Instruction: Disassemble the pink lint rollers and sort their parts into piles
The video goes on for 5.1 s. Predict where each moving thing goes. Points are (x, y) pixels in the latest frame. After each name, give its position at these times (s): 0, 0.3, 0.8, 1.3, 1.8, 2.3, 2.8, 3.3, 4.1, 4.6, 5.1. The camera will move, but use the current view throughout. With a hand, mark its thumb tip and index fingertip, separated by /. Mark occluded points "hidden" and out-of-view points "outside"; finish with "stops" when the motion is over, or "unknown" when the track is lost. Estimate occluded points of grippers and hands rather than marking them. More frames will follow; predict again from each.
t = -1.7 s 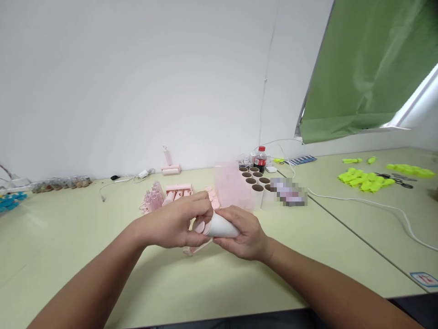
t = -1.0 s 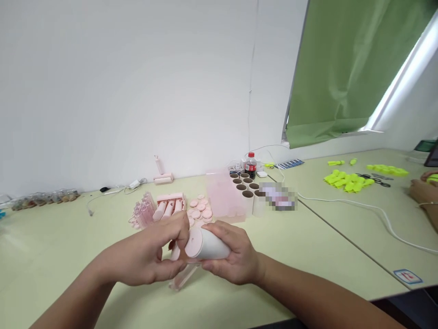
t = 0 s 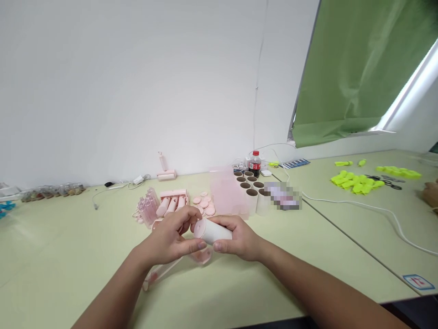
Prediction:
white lint roll: (215, 232) (213, 236) (213, 233) (212, 224) (207, 211) (208, 210) (214, 174) (205, 168) (248, 159) (251, 162) (242, 174)
round pink end cap: (200, 228) (198, 232) (198, 228) (188, 215) (183, 206) (183, 211) (190, 212) hidden hidden hidden hidden
round pink end cap: hidden hidden hidden (232, 235) (230, 230) (233, 233) (222, 197) hidden hidden hidden hidden
left hand: (202, 242)/(198, 226) (201, 247)/(196, 230) (202, 239)/(199, 225) (194, 224)/(188, 211) (190, 212)/(183, 202) (190, 222)/(185, 208) (197, 216)/(193, 211) (195, 210)/(195, 196) (189, 205)/(189, 203) stops
right hand: (213, 249)/(201, 229) (211, 252)/(200, 235) (208, 246)/(201, 233) (221, 206)/(209, 216) (225, 226)/(212, 211) (228, 216)/(211, 212) (217, 184)/(216, 179) (212, 170)/(207, 169) (246, 149)/(251, 152) (250, 154)/(255, 155) (250, 174)/(251, 173)

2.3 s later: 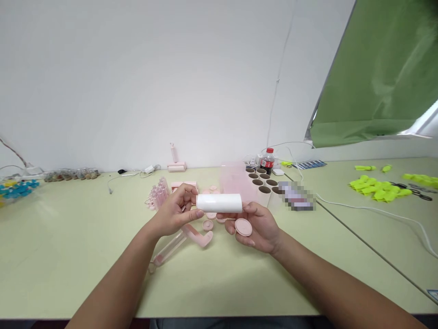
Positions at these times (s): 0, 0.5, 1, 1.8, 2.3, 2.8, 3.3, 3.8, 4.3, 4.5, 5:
white lint roll: (220, 203) (228, 168) (218, 161) (262, 155) (264, 159) (254, 170) stops
pink roller frame: (197, 236) (197, 236) (197, 236) (197, 236) (197, 236) (197, 236) (197, 236) (206, 210) (217, 232) (216, 240) (216, 250)
clear pink roller handle with heart loop: (169, 250) (169, 250) (169, 250) (169, 250) (169, 250) (169, 250) (169, 250) (212, 246) (239, 243) (239, 247) (240, 253)
round pink end cap: (244, 227) (235, 190) hidden hidden hidden hidden hidden hidden hidden hidden hidden
left hand: (202, 212)/(197, 198) (208, 208)/(203, 202) (206, 202)/(205, 189) (202, 196)/(201, 195) (204, 198)/(202, 197) (204, 198)/(203, 197) (204, 196)/(202, 196) (203, 193)/(198, 194) unknown
right hand: (239, 210)/(222, 204) (230, 177)/(229, 173) (224, 164)/(220, 163) (261, 145)/(266, 148) (264, 150)/(270, 152) (263, 171)/(263, 170) (259, 182)/(257, 180) (212, 215)/(212, 225) (221, 224)/(223, 238) (221, 232)/(225, 245) (223, 241)/(236, 253)

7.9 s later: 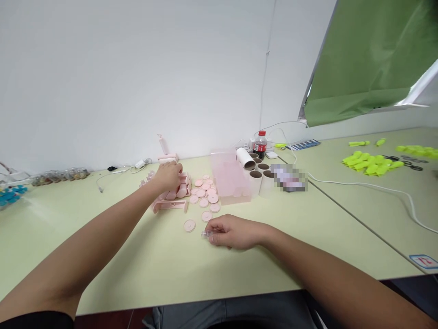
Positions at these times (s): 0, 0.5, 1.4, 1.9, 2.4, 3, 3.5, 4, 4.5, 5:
clear pink roller handle with heart loop: (209, 235) (209, 235) (232, 224) (229, 219) (221, 205) (222, 215) (234, 198) (233, 198) (231, 202) (221, 207)
round pink end cap: (190, 225) (190, 225) (192, 225) (199, 220) (207, 215) (202, 223) (200, 210) (198, 211) stops
left hand: (177, 178)/(180, 173) (176, 178)/(180, 173) (190, 225)/(178, 225) (200, 212)/(194, 217) (214, 212)/(211, 219) (221, 228)/(226, 234) (207, 212)/(205, 208) (203, 205)/(202, 198) (135, 207)/(131, 209) (142, 208)/(134, 200)
right hand: (210, 242)/(212, 243) (211, 243)/(212, 242) (213, 206)/(221, 219) (222, 190)/(222, 207) (218, 197)/(217, 203) (216, 213)/(211, 214) (225, 197)/(220, 199) (222, 200)/(220, 201) (218, 204)/(216, 206) (211, 214)/(215, 205)

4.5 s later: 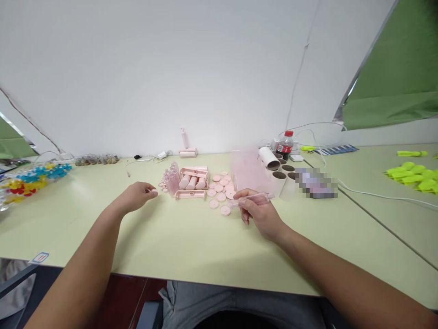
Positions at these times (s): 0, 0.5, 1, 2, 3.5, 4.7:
clear pink roller handle with heart loop: (251, 198) (239, 203) (226, 217) (165, 183) hidden hidden
pink roller frame: (188, 151) (188, 151) (188, 151) (188, 151) (188, 152) (234, 187)
clear pink roller handle with heart loop: (185, 138) (185, 138) (185, 138) (185, 138) (184, 140) (211, 173)
translucent pink roller cover: (188, 154) (188, 154) (188, 154) (188, 154) (188, 156) (247, 191)
left hand: (158, 192)/(154, 194) (163, 194)/(156, 186) (234, 231)/(230, 224) (165, 192)/(159, 180) (183, 132)/(182, 135) (185, 158)/(187, 169)
right hand: (238, 199)/(235, 200) (230, 207)/(233, 200) (219, 242)/(224, 238) (221, 235)/(218, 229) (222, 242)/(216, 235) (250, 196)/(246, 173)

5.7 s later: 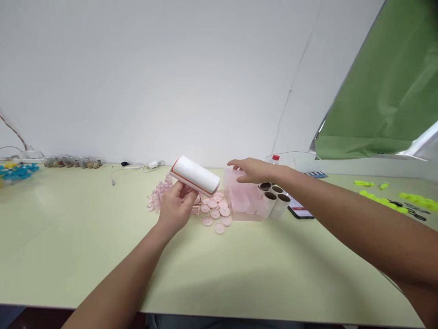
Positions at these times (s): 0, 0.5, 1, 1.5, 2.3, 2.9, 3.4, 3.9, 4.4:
white lint roll: (196, 175) (199, 176) (230, 203) (231, 235) (235, 224) (236, 217) (232, 219) (227, 227) (232, 220)
pink roller frame: (190, 185) (193, 186) (219, 203) (221, 228) (227, 227) (197, 251) (190, 250) stops
clear pink roller handle with heart loop: (181, 195) (183, 195) (209, 216) (197, 249) hidden hidden (147, 244) stops
round pink end cap: hidden hidden hidden (220, 226) (233, 216) (231, 209) (226, 210) (217, 220) (220, 213)
left hand: (198, 189)/(193, 193) (199, 191)/(195, 195) (221, 221)/(217, 217) (228, 241)/(225, 228) (219, 216)/(226, 212) (208, 220)/(212, 223) (221, 217)/(224, 207) (223, 232)/(219, 218) (222, 220)/(214, 220)
right hand: (239, 180)/(227, 166) (248, 189)/(231, 175) (222, 217)/(218, 191) (219, 250)/(217, 229) (227, 239)/(226, 216) (227, 228)/(227, 212) (224, 230)/(223, 215) (221, 242)/(217, 222) (224, 228)/(221, 214)

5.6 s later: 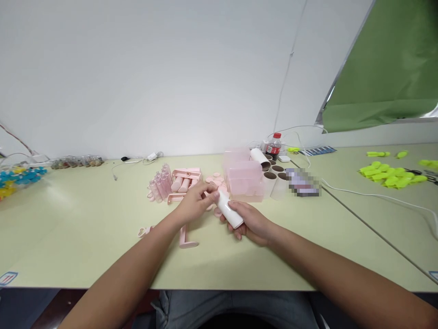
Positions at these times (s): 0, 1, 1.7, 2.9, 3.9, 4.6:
white lint roll: (229, 209) (210, 186) (218, 187) (272, 159) stops
pink roller frame: (184, 235) (184, 235) (184, 235) (184, 235) (230, 212) (239, 209)
clear pink roller handle with heart loop: (145, 231) (145, 231) (145, 231) (145, 231) (209, 210) (204, 202)
left hand: (219, 192)/(216, 197) (201, 177)/(198, 185) (205, 180)/(204, 185) (201, 193)/(192, 202) (218, 219)/(217, 214) (217, 212)/(211, 205)
right hand: (227, 202)/(222, 208) (227, 210)/(217, 206) (221, 220)/(223, 191) (263, 146)/(276, 153) (221, 209)/(212, 212) (233, 207)/(230, 214)

